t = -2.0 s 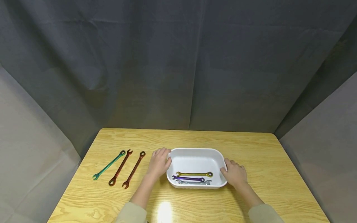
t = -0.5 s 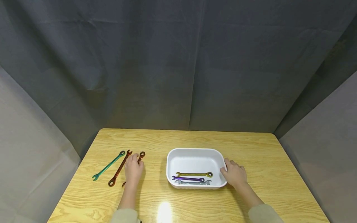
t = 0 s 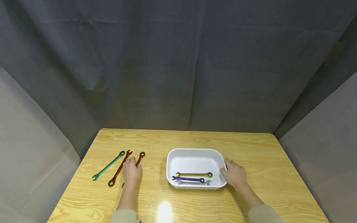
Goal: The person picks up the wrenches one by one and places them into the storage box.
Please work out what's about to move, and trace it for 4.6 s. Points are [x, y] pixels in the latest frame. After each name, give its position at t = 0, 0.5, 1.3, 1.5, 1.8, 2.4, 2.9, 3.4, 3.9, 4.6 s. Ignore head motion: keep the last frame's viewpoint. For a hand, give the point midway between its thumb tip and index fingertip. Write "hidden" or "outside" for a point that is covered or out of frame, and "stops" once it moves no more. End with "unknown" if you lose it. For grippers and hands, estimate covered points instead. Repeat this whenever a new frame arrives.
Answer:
orange-red combination wrench: [134, 170] [134, 170] [134, 170] [134, 170] [134, 170] [134, 170] [135, 169] [139, 167] [143, 164] [152, 160]
left hand: [144, 160] [144, 160] [144, 161] [143, 161] [143, 161] [145, 163] [147, 161] [152, 159] [157, 157] [165, 153]

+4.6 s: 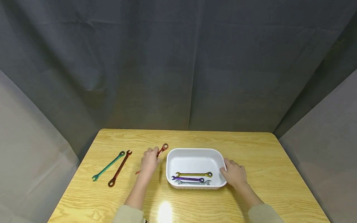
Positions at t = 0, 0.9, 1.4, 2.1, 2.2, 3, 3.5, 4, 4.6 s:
orange-red combination wrench: [152, 160] [160, 160] [165, 160] [173, 160] [174, 160] [182, 160] [186, 160] [190, 162] [190, 165]
left hand: [165, 153] [173, 156] [178, 156] [185, 157] [186, 157] [194, 159] [198, 159] [201, 161] [202, 165]

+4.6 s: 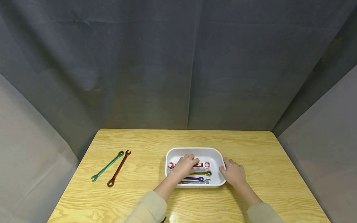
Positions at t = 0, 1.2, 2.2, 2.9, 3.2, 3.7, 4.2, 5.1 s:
left hand: [201, 164] [200, 167] [199, 168] [199, 167] [199, 164] [196, 161] [188, 158] [172, 155]

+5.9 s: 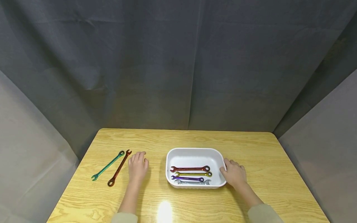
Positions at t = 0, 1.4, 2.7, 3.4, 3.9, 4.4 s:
left hand: [152, 155] [132, 160] [130, 161] [131, 161] [131, 161] [135, 160]

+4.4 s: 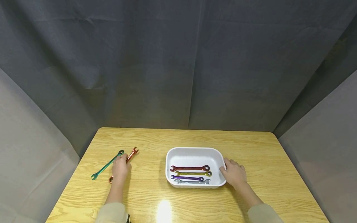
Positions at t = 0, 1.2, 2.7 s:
dark red combination wrench: [124, 165] [141, 159] [163, 155]
left hand: [135, 159] [153, 153] [173, 152]

